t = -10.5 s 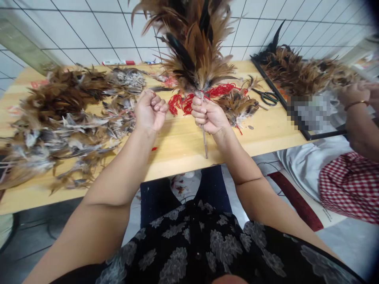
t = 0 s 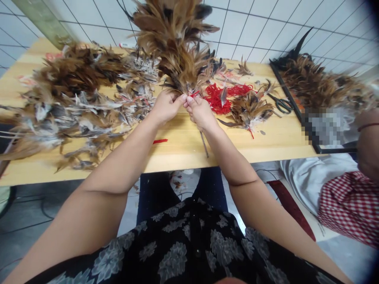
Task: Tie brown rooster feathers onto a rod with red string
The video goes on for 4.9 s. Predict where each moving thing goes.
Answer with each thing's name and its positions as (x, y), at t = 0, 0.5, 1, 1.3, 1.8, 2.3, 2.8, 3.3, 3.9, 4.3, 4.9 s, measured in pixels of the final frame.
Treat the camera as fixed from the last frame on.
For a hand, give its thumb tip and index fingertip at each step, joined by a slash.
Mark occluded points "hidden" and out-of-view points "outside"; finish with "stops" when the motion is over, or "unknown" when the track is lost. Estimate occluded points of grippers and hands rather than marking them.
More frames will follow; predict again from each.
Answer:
brown feather duster on a rod: (176, 46) (178, 43) (189, 44) (196, 45) (211, 41) (222, 42) (200, 38) (179, 34) (174, 29) (164, 22) (178, 12)
red string piece: hidden hidden hidden (204, 87) (206, 88) (208, 90) hidden hidden hidden (194, 113) hidden
small feather tuft: hidden hidden hidden hidden hidden (264, 110) (242, 63) (195, 94) (195, 87) (192, 77) hidden
left hand: (189, 95)/(182, 105) (185, 100)/(184, 103) (191, 90)/(185, 99) (185, 95)/(179, 103) (233, 113)/(234, 113) (248, 120)/(253, 119) (240, 66)/(246, 69) (192, 97)/(194, 95) (191, 89)/(188, 87) (184, 90)/(185, 88) (187, 87)/(177, 63)

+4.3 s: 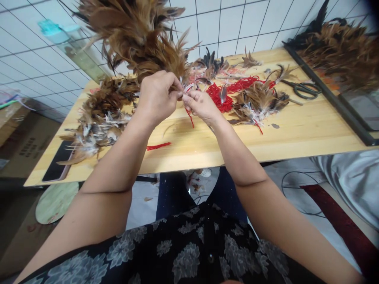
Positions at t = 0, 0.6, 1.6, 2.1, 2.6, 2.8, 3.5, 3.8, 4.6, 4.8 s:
brown feather duster on a rod: (145, 43) (158, 30) (178, 18) (122, 38) (117, 36) (139, 27) (173, 21) (170, 27) (174, 30) (156, 30)
red string piece: (189, 115) hidden hidden hidden (191, 92) (196, 85) hidden hidden hidden (204, 83)
left hand: (179, 95)/(179, 93) (177, 92)/(165, 73) (183, 104)/(185, 108) (197, 93)/(187, 91) (204, 46)/(211, 38) (160, 77)/(167, 83) (188, 102)/(189, 112) (194, 106)/(193, 112) (189, 90)/(190, 108) (191, 83)/(189, 102)
right hand: (173, 89)/(186, 104) (183, 84)/(191, 96) (194, 83)/(200, 95) (189, 98)/(190, 102) (189, 97)/(190, 103) (188, 92)/(193, 101) (190, 76)/(199, 93) (189, 83)/(197, 97) (198, 86)/(196, 94) (200, 90)/(198, 93)

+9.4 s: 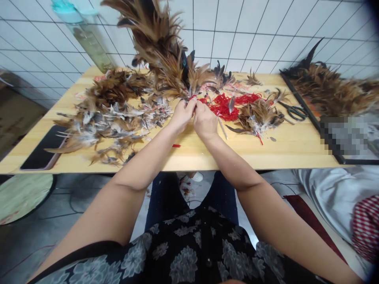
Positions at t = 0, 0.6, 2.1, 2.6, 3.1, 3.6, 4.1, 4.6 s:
brown feather duster on a rod: (163, 54) (154, 34) (205, 48) (220, 54) (247, 60) (253, 64) (257, 63) (229, 59)
red string piece: hidden hidden hidden hidden hidden (207, 104) (192, 71) (204, 82)
left hand: (198, 93)/(193, 107) (197, 96)/(193, 111) (201, 91)/(196, 106) (198, 94)/(197, 104) (195, 106)/(191, 105) (205, 114)/(202, 113) (169, 49)/(173, 49) (194, 72)/(193, 67)
right hand: (197, 108)/(195, 103) (197, 109)/(196, 103) (207, 99)/(208, 100) (214, 93)/(213, 99) (237, 84)/(230, 92) (236, 87)/(236, 91) (236, 86)/(232, 92) (212, 99)/(216, 98)

